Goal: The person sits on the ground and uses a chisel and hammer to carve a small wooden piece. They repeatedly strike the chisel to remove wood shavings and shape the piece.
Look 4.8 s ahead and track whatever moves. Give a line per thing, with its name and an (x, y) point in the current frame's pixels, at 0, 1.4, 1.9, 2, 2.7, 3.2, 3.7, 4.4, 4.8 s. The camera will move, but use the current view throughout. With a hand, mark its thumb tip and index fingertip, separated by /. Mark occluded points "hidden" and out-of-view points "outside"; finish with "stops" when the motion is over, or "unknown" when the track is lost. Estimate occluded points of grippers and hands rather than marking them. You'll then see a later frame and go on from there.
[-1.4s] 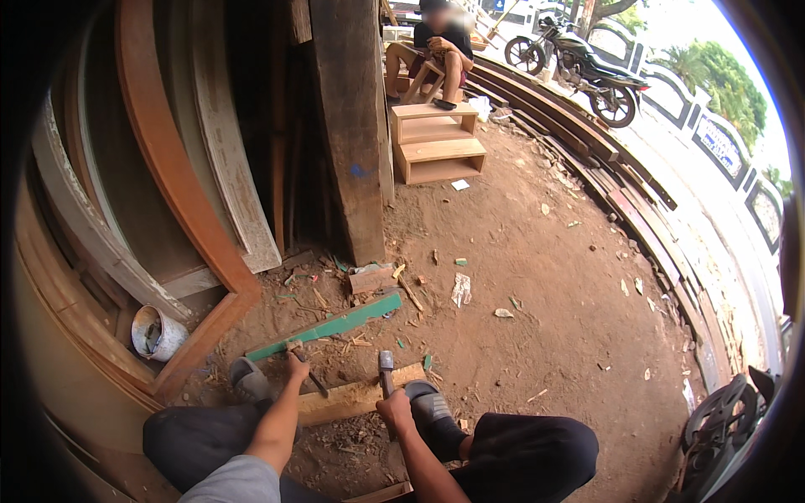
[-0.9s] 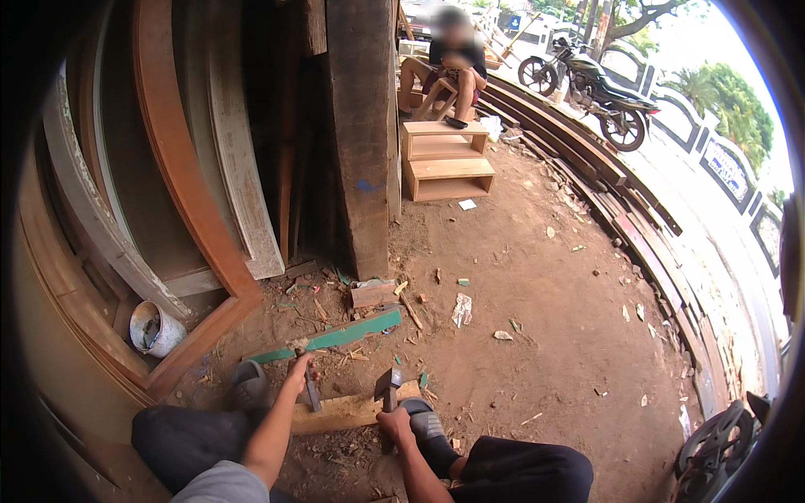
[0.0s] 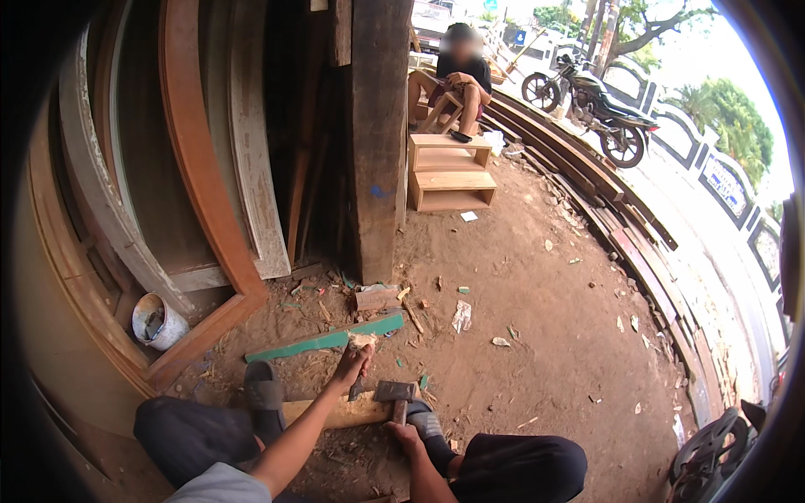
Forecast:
chisel with frayed wooden handle: (358, 368) (363, 390) (364, 384) (367, 365) (359, 353) (371, 375) (368, 379) (359, 380) (361, 381)
left hand: (369, 344)/(368, 362) (364, 370)/(372, 383) (362, 364)/(372, 377) (362, 347)/(374, 360) (352, 327)/(363, 336) (370, 357)/(375, 365) (367, 360)/(375, 369) (350, 355)/(357, 357) (354, 355)/(362, 364)

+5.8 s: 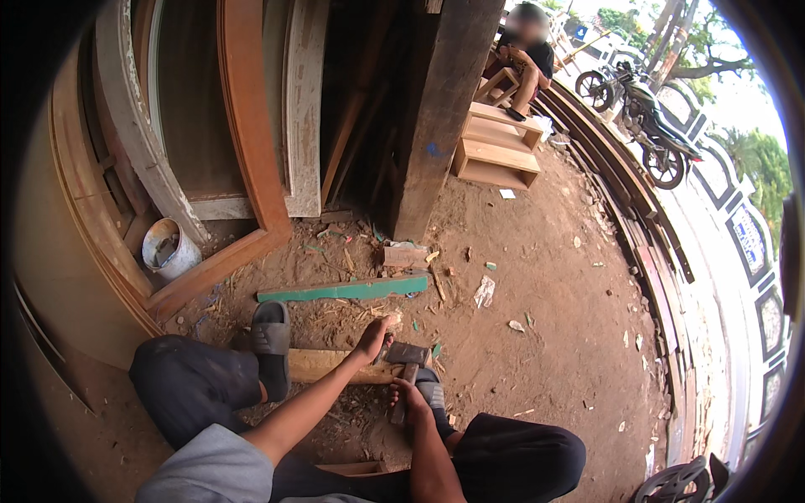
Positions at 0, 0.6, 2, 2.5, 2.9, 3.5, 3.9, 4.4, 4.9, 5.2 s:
hammer with square metal head: (407, 373) (408, 374) (407, 373) (410, 370) (407, 364) (434, 321) (419, 357) (420, 369) (418, 369) (418, 357)
right hand: (395, 379)/(399, 390) (395, 379)/(396, 388) (395, 379)/(396, 388) (403, 374)/(399, 381) (400, 368)/(397, 374) (415, 335)/(415, 343) (397, 368)/(397, 372) (407, 376)/(410, 383) (404, 376)/(407, 384) (406, 362)/(407, 367)

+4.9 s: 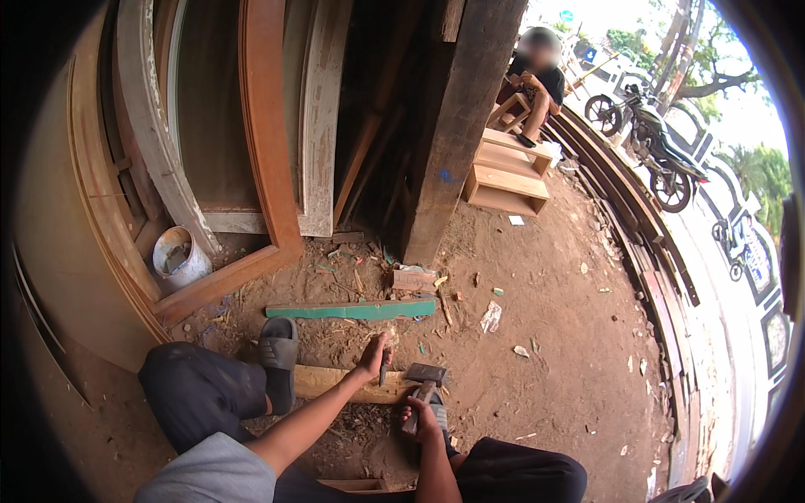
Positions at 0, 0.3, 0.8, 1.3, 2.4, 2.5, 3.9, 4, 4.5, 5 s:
hammer with square metal head: (423, 391) (424, 379) (415, 380) (417, 384) (419, 389) (421, 390) (415, 394) (415, 393) (416, 389) (427, 375)
left hand: (385, 333)/(390, 346) (385, 333)/(388, 346) (383, 330)/(387, 343) (386, 331)/(395, 339) (412, 323)/(405, 333) (413, 322)/(404, 335) (399, 333)/(393, 349) stops

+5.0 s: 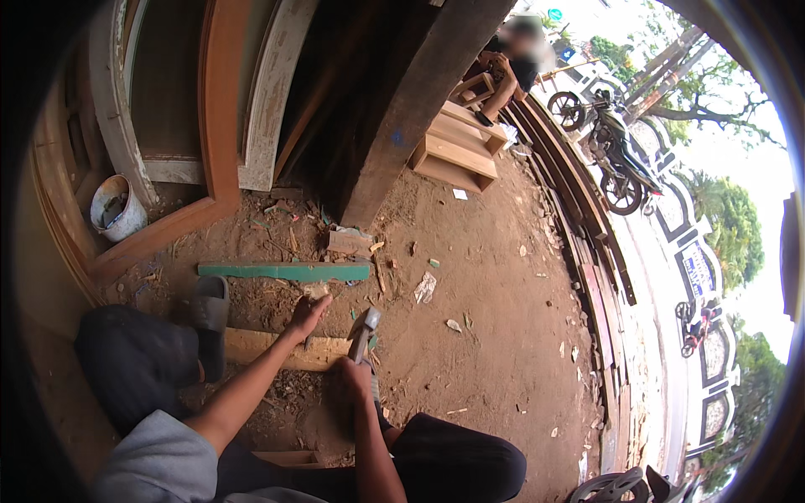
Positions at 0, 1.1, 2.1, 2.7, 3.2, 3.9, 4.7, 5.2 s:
chisel with frayed wooden handle: (309, 316) (311, 314) (316, 320) (313, 315) (319, 309) (327, 316) stops
hammer with square metal head: (358, 343) (354, 361) (351, 359) (352, 358) (349, 356) (351, 357) (356, 348) (382, 319)
left hand: (329, 298)/(324, 311) (331, 297)/(328, 309) (339, 310)/(334, 314) (336, 301)/(326, 316) (340, 294)/(326, 309) (333, 289)/(330, 308) (334, 294)/(335, 293) (335, 295)/(333, 312)
right hand: (341, 358)/(341, 364) (341, 365)/(344, 370) (336, 364)/(337, 370) (340, 362)/(340, 367) (333, 359)/(334, 367) (339, 363)/(340, 370) (344, 351)/(345, 359) (363, 338)/(366, 347)

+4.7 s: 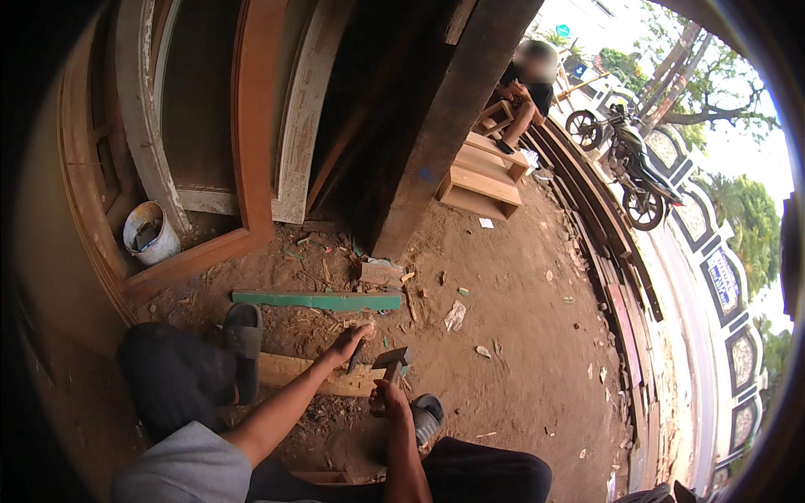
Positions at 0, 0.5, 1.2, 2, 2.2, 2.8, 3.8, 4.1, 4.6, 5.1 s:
hammer with square metal head: (389, 375) (415, 347) (386, 381) (388, 385) (388, 385) (388, 385) (390, 385) (390, 383) (383, 384) (390, 378)
left hand: (368, 324)/(369, 323) (370, 325)/(367, 341) (374, 331)/(370, 339) (375, 330)/(372, 336) (376, 330)/(375, 335) (376, 327)/(377, 337) (376, 329)/(375, 340) stops
right hand: (377, 378)/(378, 385) (397, 364)/(399, 373) (372, 397)/(374, 406) (374, 396)/(373, 400) (373, 395)/(372, 398) (374, 397)/(375, 400) (375, 397)/(375, 400) (378, 390)/(378, 395) (370, 396)/(372, 402) (378, 387)/(379, 393)

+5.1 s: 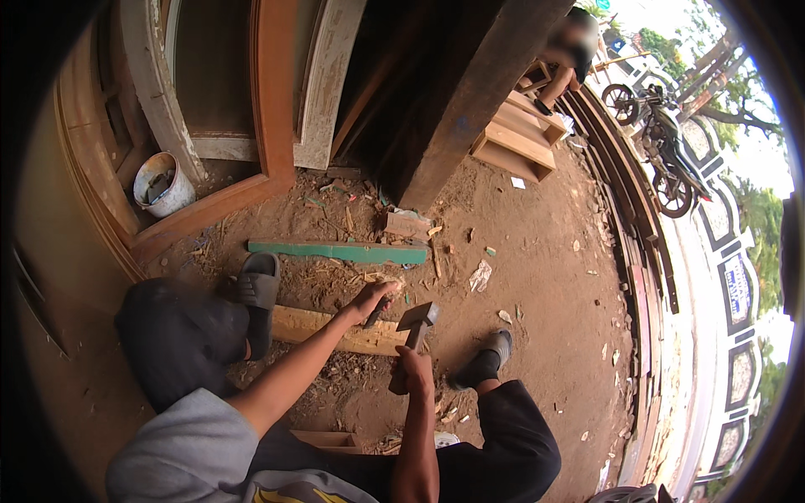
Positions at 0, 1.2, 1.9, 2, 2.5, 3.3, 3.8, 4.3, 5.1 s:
chisel with frayed wooden handle: (381, 304) (384, 306) (383, 303) (384, 303) (383, 300) (388, 304) (387, 307) (396, 294) (377, 309)
left hand: (393, 285)/(394, 296) (394, 286)/(396, 295) (390, 278)/(395, 284) (393, 278)/(396, 289) (395, 276)/(394, 276) (417, 299)/(408, 289) (414, 299)/(404, 299) (424, 292)/(413, 286) (410, 298)/(399, 304)

